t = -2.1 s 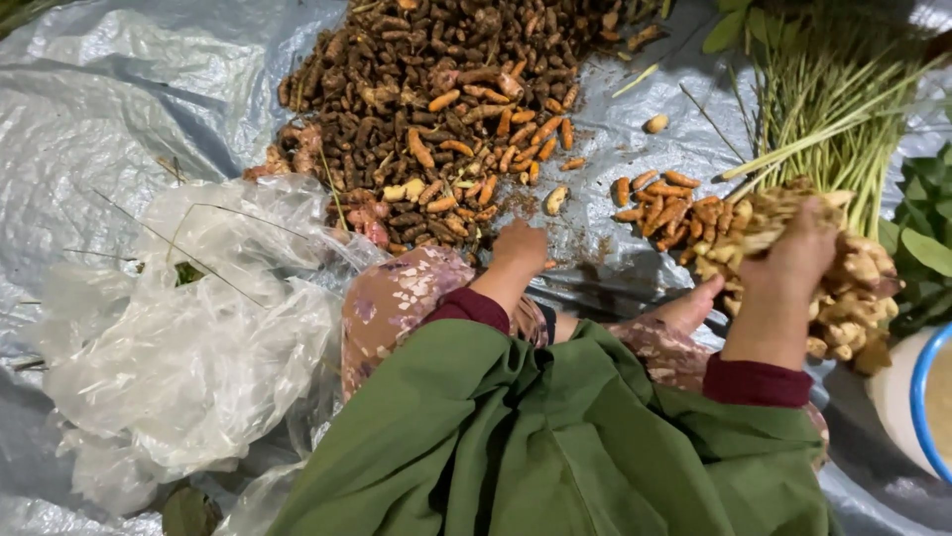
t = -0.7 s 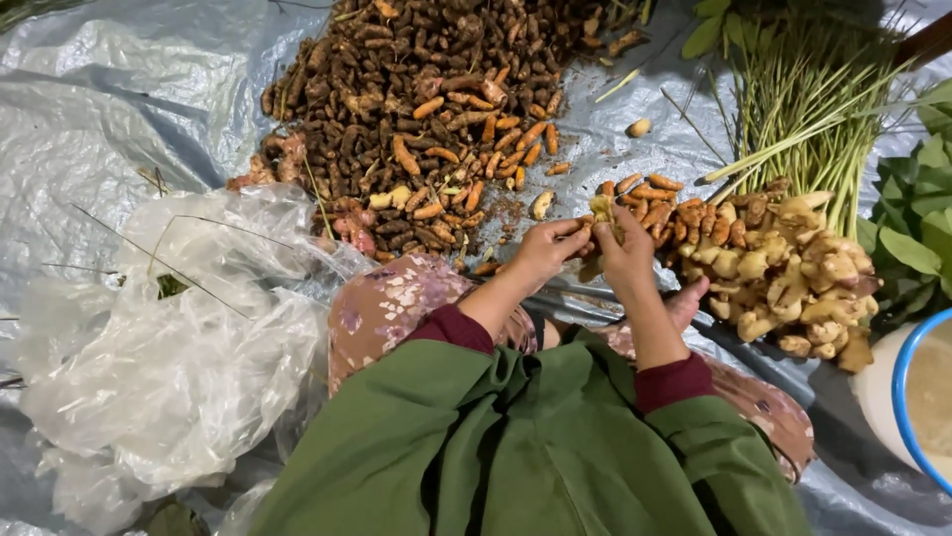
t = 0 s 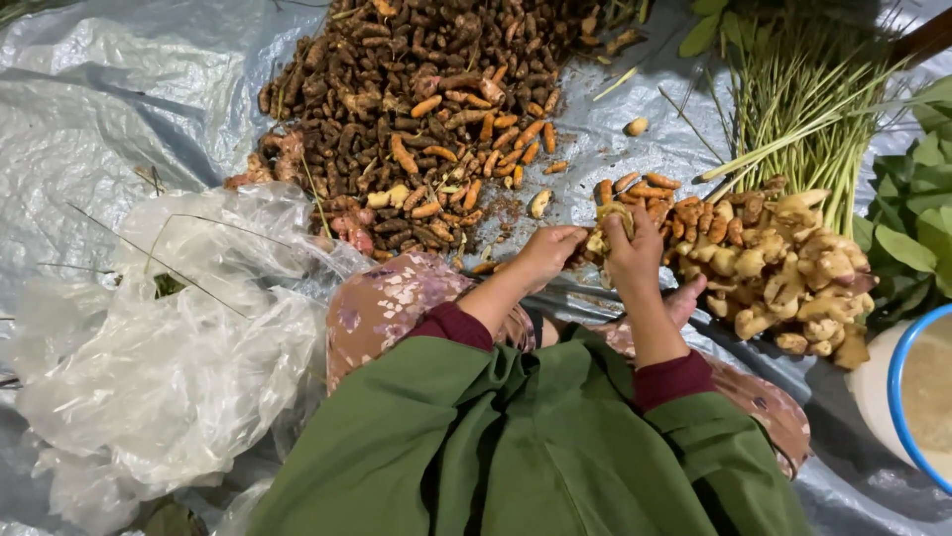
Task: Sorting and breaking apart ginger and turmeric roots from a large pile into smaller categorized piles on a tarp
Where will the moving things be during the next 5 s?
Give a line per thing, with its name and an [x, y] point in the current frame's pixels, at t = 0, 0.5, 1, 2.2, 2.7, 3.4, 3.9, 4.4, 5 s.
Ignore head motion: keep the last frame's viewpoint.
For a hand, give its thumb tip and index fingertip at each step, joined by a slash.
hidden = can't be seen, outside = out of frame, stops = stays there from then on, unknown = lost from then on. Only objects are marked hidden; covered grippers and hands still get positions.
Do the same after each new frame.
stained yellowish wiping rag: [607, 226] [605, 222] [595, 223] [599, 222] [612, 245] [692, 213] [711, 217] [586, 219] [601, 225]
orange turmeric root: [530, 264] [530, 264] [530, 264] [530, 264] [530, 264] [530, 264] [568, 216] [569, 231] [577, 228]
left hand: [578, 233]/[591, 234] [591, 230]/[592, 219] [577, 212]/[581, 221] [596, 233]/[591, 218] [594, 253]/[591, 219] [514, 241]/[511, 245] [560, 233]/[555, 222] [569, 233]/[580, 233] [566, 218]/[577, 223]
right hand: [613, 215]/[611, 213] [608, 219]/[609, 211] [590, 224]/[595, 214] [597, 228]/[603, 215] [595, 245]/[605, 242] [673, 220]/[690, 215] [751, 194]/[736, 187] [576, 224]/[581, 208] [589, 220]/[602, 205]

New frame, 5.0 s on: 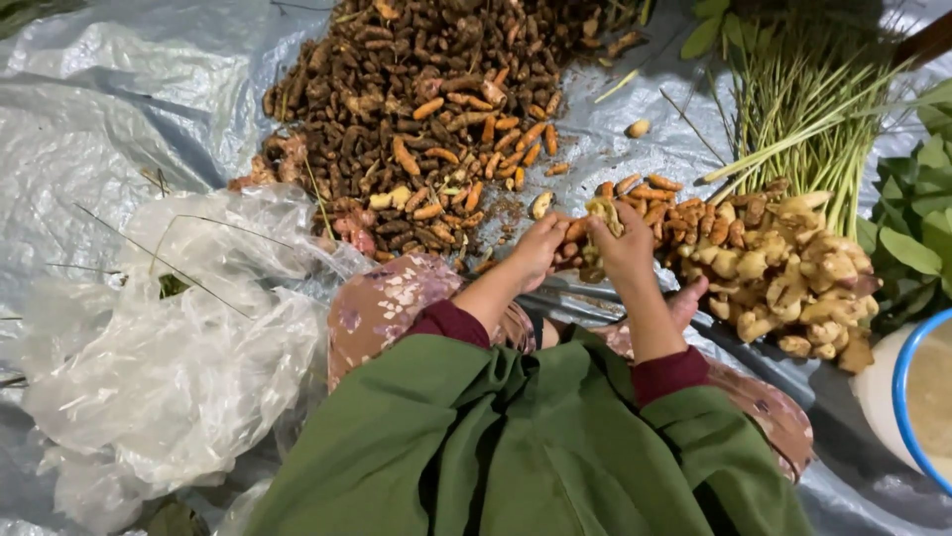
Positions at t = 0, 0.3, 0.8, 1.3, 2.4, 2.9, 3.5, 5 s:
stained yellowish wiping rag: [601, 225] [598, 248] [594, 226] [597, 246] [587, 234] [578, 221] [593, 230] [767, 212]
orange turmeric root: [577, 228] [586, 229] [564, 212] [582, 229] [560, 216] [556, 209] hidden hidden
left hand: [566, 219]/[577, 223] [569, 219]/[581, 225] [551, 207]/[562, 204] [562, 210]/[572, 227] [569, 216]/[561, 215] [570, 226]/[571, 210] [566, 226]/[584, 197] [533, 209]/[559, 195]
right hand: [589, 220]/[602, 205] [633, 204]/[617, 221] [605, 211]/[601, 204] [625, 204]/[615, 217] [594, 215]/[585, 226] [572, 224]/[572, 226] [580, 225]/[579, 237] [821, 186]/[805, 181]

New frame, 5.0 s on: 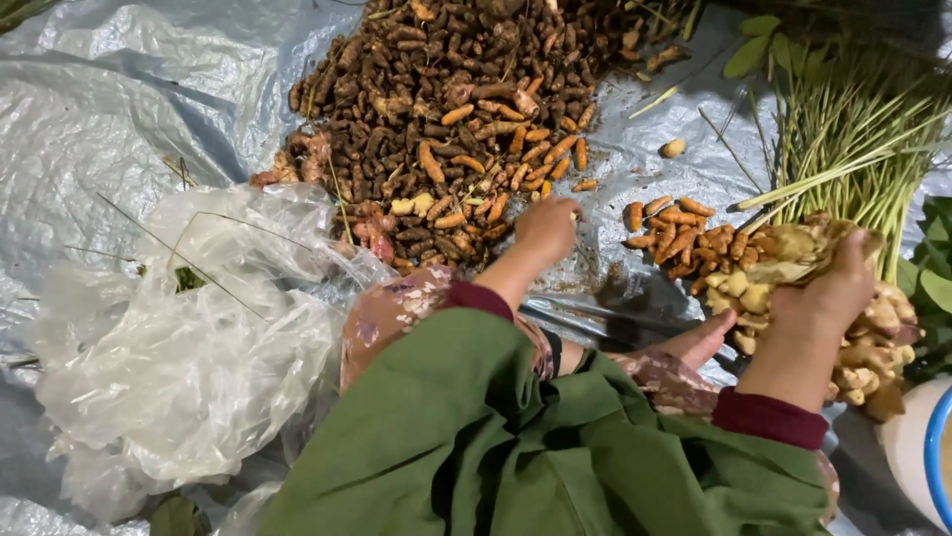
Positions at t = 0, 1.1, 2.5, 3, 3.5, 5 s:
stained yellowish wiping rag: [800, 250] [724, 247] [713, 249] [707, 247] [696, 247] [717, 246]
left hand: [553, 226]/[579, 212] [531, 212]/[534, 193] [534, 211]/[527, 204] [604, 140]/[615, 106] [529, 179]/[554, 169] [557, 201]/[568, 192]
right hand: [862, 229]/[845, 222] [777, 230]/[778, 229] [746, 228]/[751, 224] [739, 228]/[747, 224] [720, 227]/[727, 226] [755, 224]/[762, 220]

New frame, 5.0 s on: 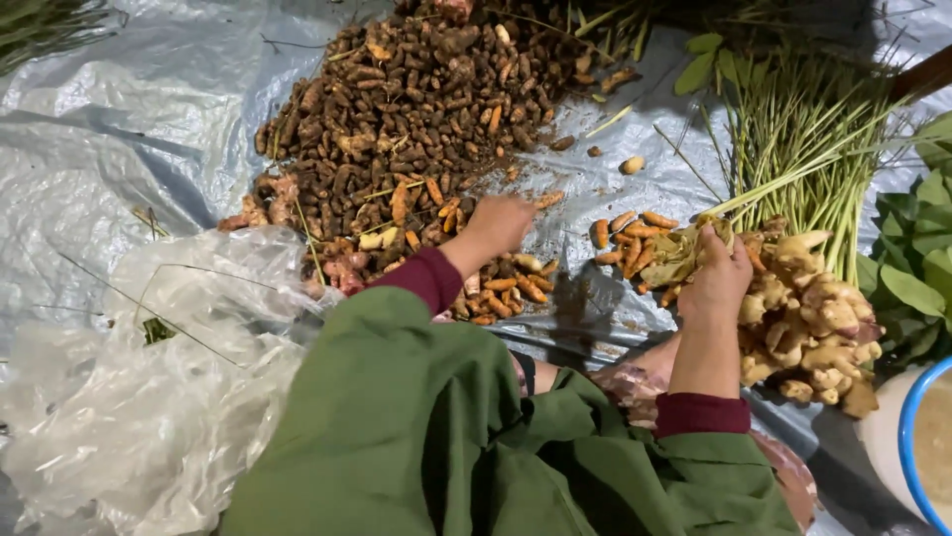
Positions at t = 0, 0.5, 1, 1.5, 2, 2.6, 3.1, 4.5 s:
stained yellowish wiping rag: [678, 253] [685, 246] [545, 287] [579, 295] [603, 288] [599, 295] [581, 301] [593, 291]
long orange turmeric root: [546, 201] [538, 242] [527, 295] [547, 294] [570, 303] [577, 305] [566, 314] [557, 297]
left hand: [524, 217]/[534, 207] [527, 237]/[529, 203] [549, 304]/[551, 293] [549, 304]/[545, 288] [560, 311]/[566, 294] [564, 312]/[577, 294] [567, 320]/[564, 342] [545, 288]/[556, 330]
right hand: [712, 230]/[718, 225] [745, 245]/[743, 230] [540, 310]/[547, 283] [599, 268]/[598, 257] [610, 266]/[614, 266] [629, 264]/[622, 265] [589, 277]/[578, 281] [635, 264]/[618, 265]

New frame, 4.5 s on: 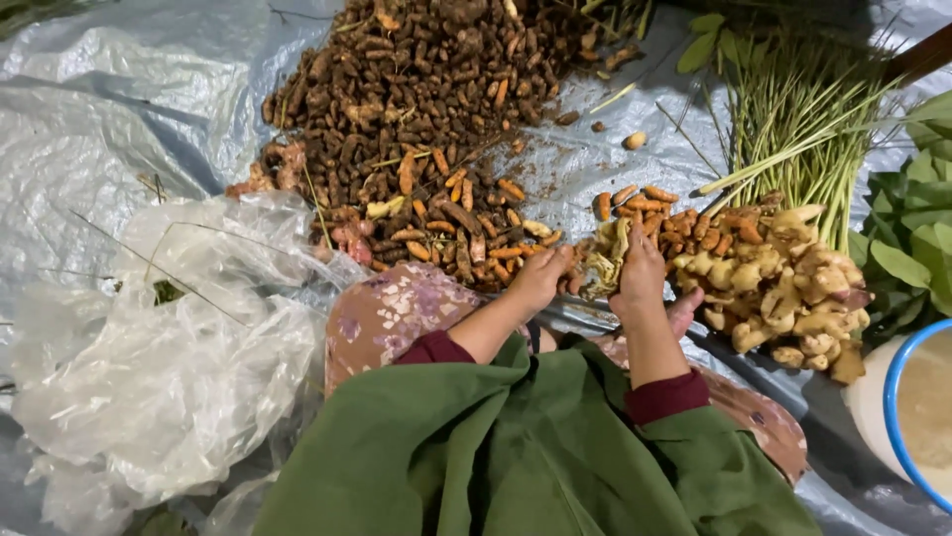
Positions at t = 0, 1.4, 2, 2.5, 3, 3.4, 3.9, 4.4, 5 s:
stained yellowish wiping rag: [607, 253] [581, 249] [609, 253] [600, 265] [585, 270] [605, 259] [610, 243] [598, 240] [597, 252]
long orange turmeric root: [576, 253] hidden [583, 250] [590, 249] [562, 228] [593, 246] [589, 259] [573, 247] [564, 239]
left hand: [564, 245]/[574, 285] [565, 254]/[554, 283] [571, 250]/[565, 279] [576, 246]/[580, 284] [562, 233]/[572, 221] [580, 250]/[583, 241] [587, 261]/[591, 262] [571, 243]/[579, 253] [578, 241]/[571, 243]
right hand: [649, 226]/[632, 229] [575, 247]/[575, 245] [644, 225]/[622, 222] [631, 231]/[618, 243] [608, 228]/[590, 244] [632, 225]/[621, 229] [615, 224]/[611, 232] [582, 232]/[592, 224] [587, 234]/[588, 238]

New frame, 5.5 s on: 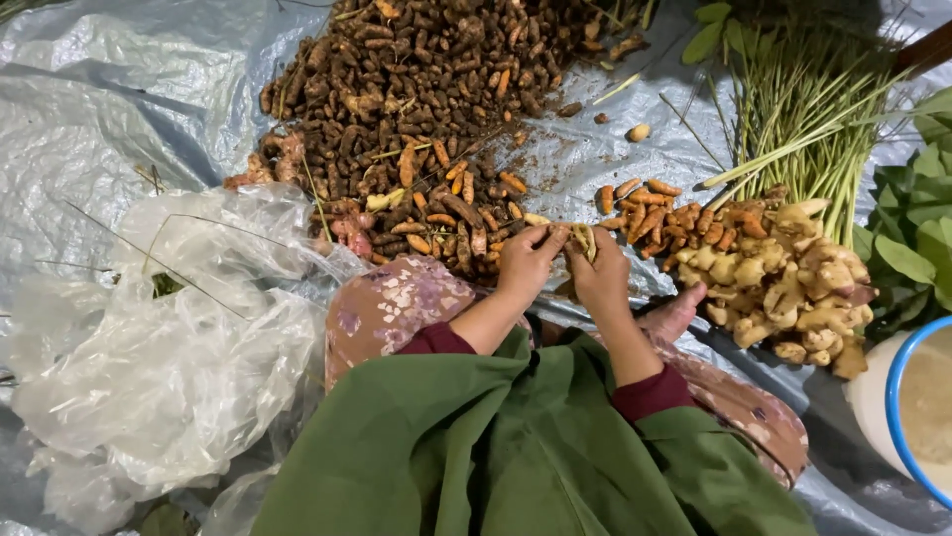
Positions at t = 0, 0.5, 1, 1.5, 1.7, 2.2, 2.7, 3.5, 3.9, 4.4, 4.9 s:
stained yellowish wiping rag: [582, 244] [594, 265] [602, 251] [601, 260] [590, 264] [573, 241] [723, 236] [735, 250] [678, 231] [611, 234] [610, 249]
long orange turmeric root: [561, 229] [570, 237] [578, 256] [588, 253] [581, 239] hidden hidden hidden hidden hidden hidden
knobby brown turmeric root: hidden hidden hidden hidden hidden hidden hidden hidden [518, 175] [589, 265] [559, 224]
left hand: [566, 231]/[565, 231] [554, 227]/[552, 233] [582, 251]/[574, 251] [583, 252]/[588, 241] [594, 251]/[586, 233] [556, 246]/[565, 214] [591, 269]/[595, 255] [461, 216]/[469, 197] [503, 196]/[508, 200] [586, 271]/[588, 270] [577, 244]/[572, 252]
right hand: [566, 247]/[574, 238] [619, 229]/[608, 240] [619, 220]/[614, 224] [616, 223]/[608, 238] [613, 228]/[603, 237] [565, 238]/[568, 237] [722, 234]/[733, 215] [773, 227]/[756, 220] [693, 220]/[711, 200] [610, 224]/[615, 226] [598, 227]/[608, 238]

